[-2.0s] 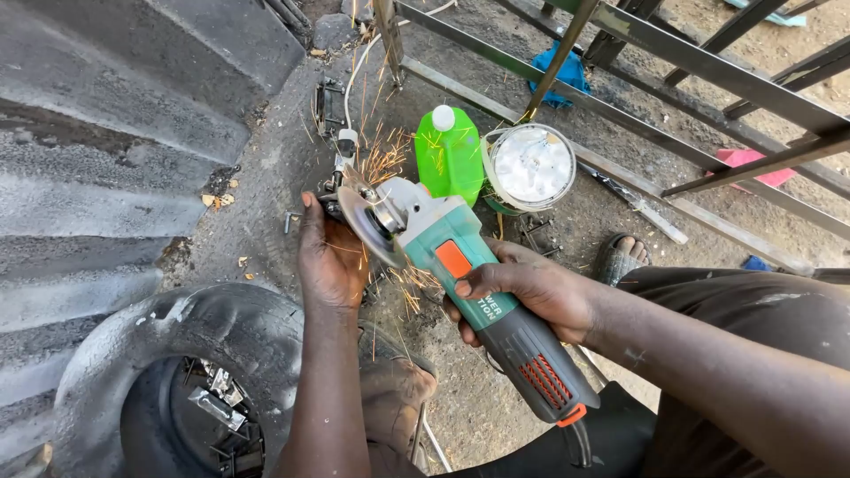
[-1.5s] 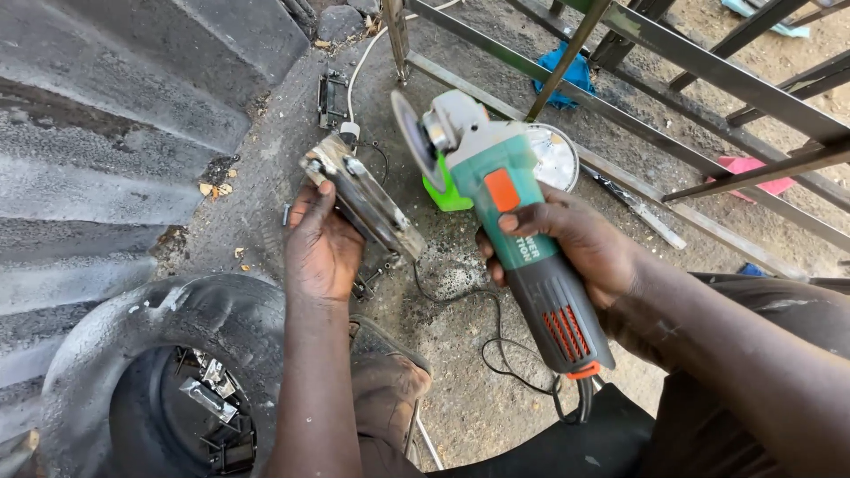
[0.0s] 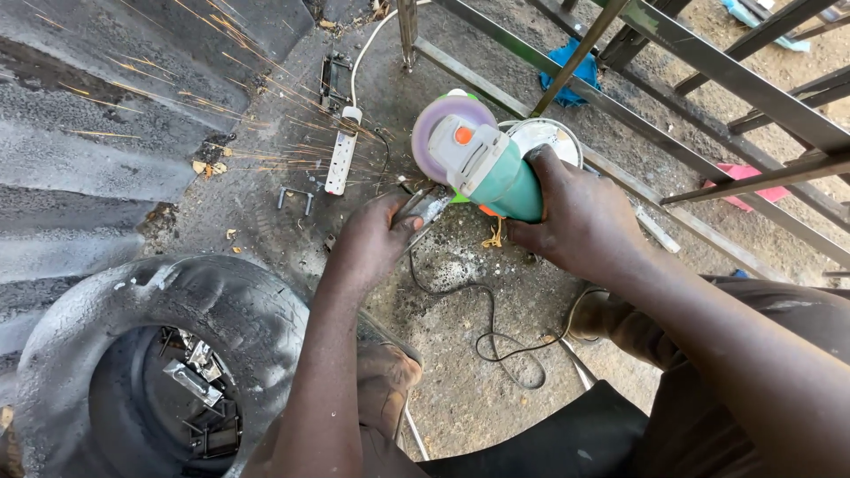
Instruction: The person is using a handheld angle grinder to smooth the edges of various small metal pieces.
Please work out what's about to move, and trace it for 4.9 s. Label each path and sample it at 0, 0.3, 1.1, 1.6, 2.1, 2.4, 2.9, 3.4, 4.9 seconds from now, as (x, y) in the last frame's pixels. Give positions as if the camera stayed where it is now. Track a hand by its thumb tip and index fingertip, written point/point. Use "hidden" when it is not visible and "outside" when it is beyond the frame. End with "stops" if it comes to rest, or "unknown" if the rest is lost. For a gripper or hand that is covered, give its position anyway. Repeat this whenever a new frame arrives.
teal and black angle grinder: (511, 186) (528, 177) (528, 182) (519, 182) (522, 178) (514, 185) (519, 180) (506, 190) (486, 228)
steel plate bracket with bolts: (417, 215) (417, 203) (411, 198) (409, 206) (415, 196) (402, 196) (398, 198) (405, 199) (326, 179)
left hand: (417, 220)/(418, 211) (416, 220)/(412, 208) (410, 199)/(408, 188) (415, 202)/(420, 191) (416, 206)/(416, 195) (408, 200)/(407, 189) (403, 221)/(388, 199) (409, 217)/(396, 196) (325, 159)/(316, 170)
right hand: (509, 230)/(530, 176) (511, 220)/(540, 162) (507, 222)/(533, 168) (511, 225)/(533, 173) (507, 221)/(531, 166) (507, 228)/(529, 174) (511, 220)/(536, 168) (505, 229)/(522, 177) (485, 270)/(497, 213)

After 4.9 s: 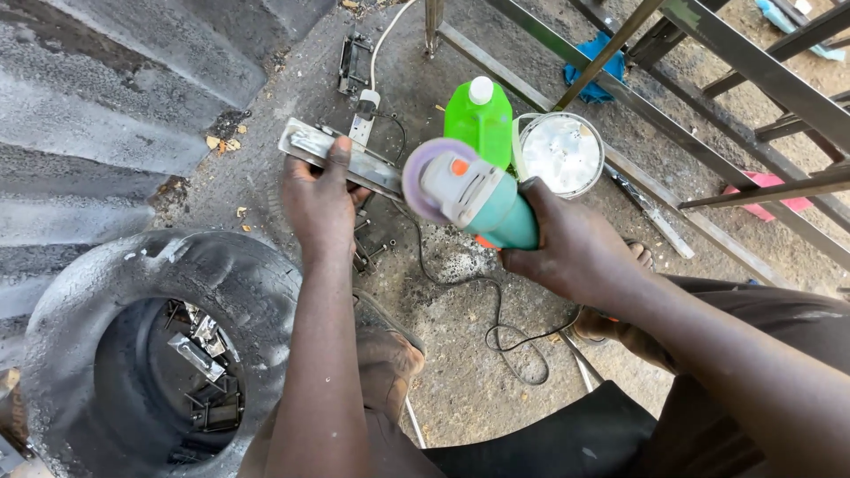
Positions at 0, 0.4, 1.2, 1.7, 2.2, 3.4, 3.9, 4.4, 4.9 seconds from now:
teal and black angle grinder: (506, 219) (501, 226) (503, 224) (501, 229) (533, 197) (562, 188) (528, 218) (518, 226) (522, 222)
steel plate bracket with bolts: (345, 159) (341, 158) (332, 162) (327, 163) (387, 198) (384, 185) (386, 180) (383, 181) (383, 152)
left hand: (346, 139)/(335, 150) (338, 138)/(328, 147) (322, 136)/(314, 147) (315, 140)/(313, 152) (391, 177)/(378, 194) (376, 193)/(375, 190) (383, 192)/(387, 185) (390, 191)/(398, 184) (382, 172)/(385, 165)
right hand: (503, 262)/(517, 204) (495, 269)/(511, 214) (501, 266)/(518, 213) (496, 272)/(515, 218) (508, 227)/(535, 179) (532, 191)/(540, 176) (507, 228)/(496, 222) (498, 246)/(497, 215) (502, 239)/(502, 211)

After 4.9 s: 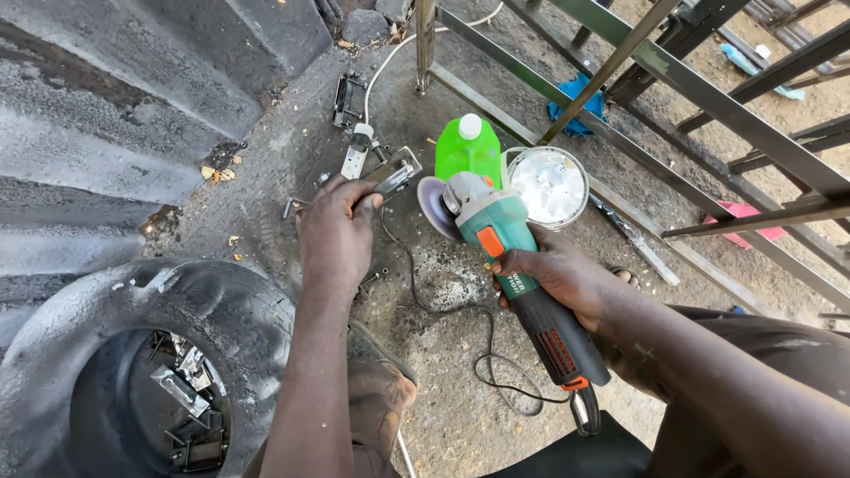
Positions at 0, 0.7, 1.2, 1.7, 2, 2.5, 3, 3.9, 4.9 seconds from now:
teal and black angle grinder: (511, 252) (526, 229) (546, 218) (531, 223) (528, 218) (528, 214) (541, 216) (545, 201) (524, 213)
steel plate bracket with bolts: (377, 183) (376, 187) (366, 171) (381, 182) (394, 184) (395, 191) (379, 232) (416, 206) (425, 214)
left hand: (376, 203)/(379, 195) (384, 206)/(387, 198) (391, 207)/(386, 210) (380, 209)/(382, 204) (393, 204)/(397, 196) (388, 198)/(387, 197) (381, 234)/(364, 200) (411, 222)/(416, 220) (424, 226)/(435, 231)
right hand: (492, 269)/(492, 241) (508, 251)/(519, 212) (518, 243)/(536, 207) (501, 255)/(527, 213) (510, 248)/(527, 203) (504, 246)/(529, 202) (513, 228)/(531, 200) (525, 225)/(550, 189) (510, 248)/(535, 203)

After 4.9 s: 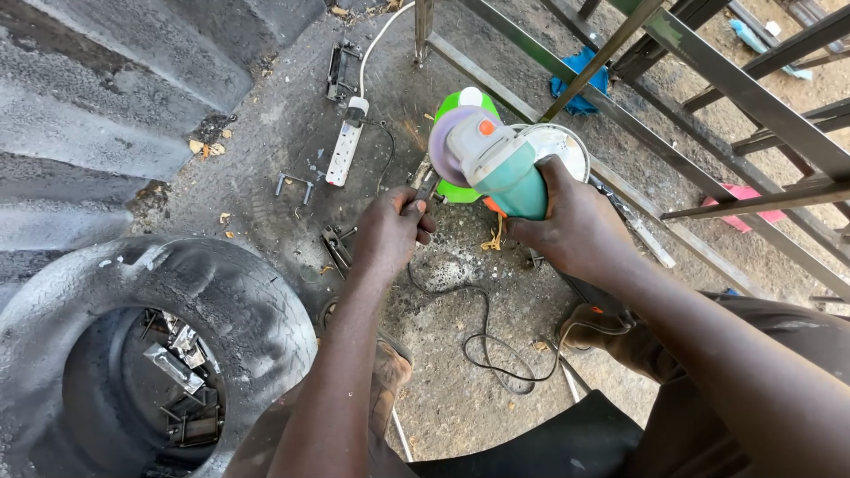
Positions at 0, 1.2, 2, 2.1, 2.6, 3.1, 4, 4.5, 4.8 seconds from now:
teal and black angle grinder: (522, 190) (523, 183) (515, 219) (519, 212) (535, 199) (521, 213) (517, 220) (526, 206) (517, 221)
steel plate bracket with bolts: (420, 191) (412, 185) (407, 179) (404, 178) (415, 169) (417, 173) (422, 176) (425, 170) (409, 155)
left hand: (419, 203)/(430, 209) (409, 200)/(423, 204) (402, 191)/(403, 178) (390, 187)/(394, 170) (406, 193)/(414, 185) (417, 193)/(428, 191) (421, 192)/(435, 188) (422, 193)/(434, 191) (398, 186)/(412, 183)
right hand: (507, 226)/(534, 180) (503, 220)/(533, 174) (498, 233)/(493, 206) (501, 223)/(493, 202) (515, 207)/(504, 197) (500, 227)/(495, 205) (496, 230)/(496, 206) (502, 217)/(499, 198) (501, 233)/(498, 210)

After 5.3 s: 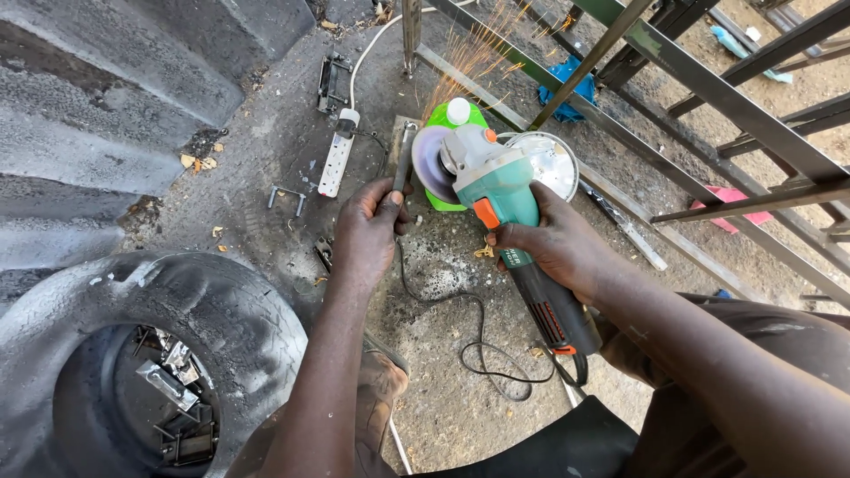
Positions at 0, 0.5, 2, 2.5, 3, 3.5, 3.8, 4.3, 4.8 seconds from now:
teal and black angle grinder: (511, 219) (525, 195) (512, 220) (519, 208) (521, 193) (515, 198) stops
steel plate bracket with bolts: (401, 167) (382, 153) (377, 156) (369, 150) (385, 166) (393, 170) (389, 170) (379, 168) (382, 168)
left hand: (395, 198)/(408, 197) (372, 193)/(387, 184) (368, 191)/(378, 179) (363, 182)/(371, 172) (379, 192)/(387, 181) (383, 194)/(390, 182) (377, 195)/(384, 183) stops
right hand: (492, 235)/(500, 199) (507, 215)/(523, 181) (482, 241)/(496, 210) (493, 235)/(509, 200) (501, 231)/(536, 180) (500, 232)/(529, 183) (497, 230)/(532, 179) (497, 234)/(530, 181) (503, 239)/(531, 185)

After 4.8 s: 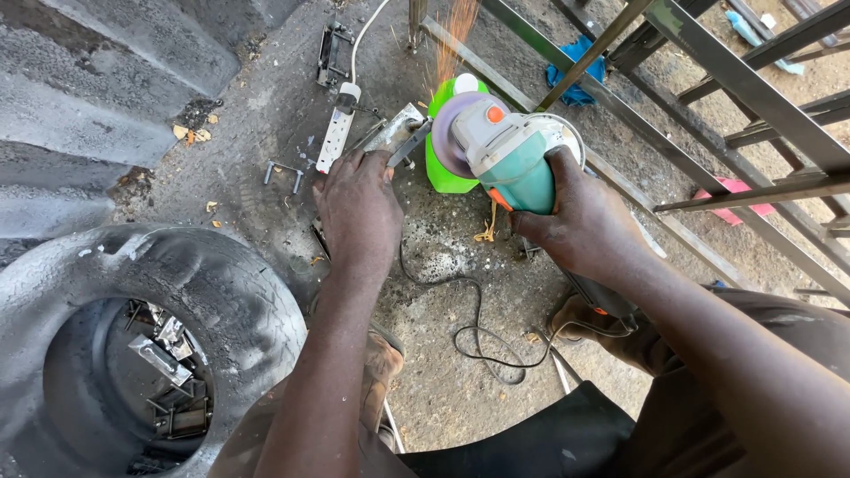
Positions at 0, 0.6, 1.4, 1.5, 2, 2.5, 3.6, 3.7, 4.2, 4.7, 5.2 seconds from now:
teal and black angle grinder: (527, 183) (530, 186) (556, 150) (545, 154) (527, 167) (523, 172) (541, 162) (526, 177) (520, 183) (579, 138) (580, 141)
steel plate bracket with bolts: (388, 145) (396, 148) (423, 170) (428, 171) (425, 178) (424, 183) (419, 174) (418, 178) (415, 179) (380, 147) (300, 121)
left hand: (381, 174)/(391, 161) (391, 180)/(400, 158) (410, 183)/(426, 181) (422, 187)/(431, 187) (419, 195)/(428, 192) (420, 197)/(427, 193) (419, 194)/(426, 189) (420, 195)/(425, 191) (419, 195)/(426, 191) (377, 159)/(376, 168) (262, 130)/(278, 114)
right hand: (511, 222)/(542, 168) (508, 220)/(538, 172) (527, 190)/(569, 138) (529, 190)/(565, 133) (516, 206)/(550, 148) (515, 212)/(542, 151) (516, 207)/(549, 151) (507, 217)/(536, 161) (510, 221)/(536, 170) (551, 155)/(584, 124) (546, 154)/(569, 126)

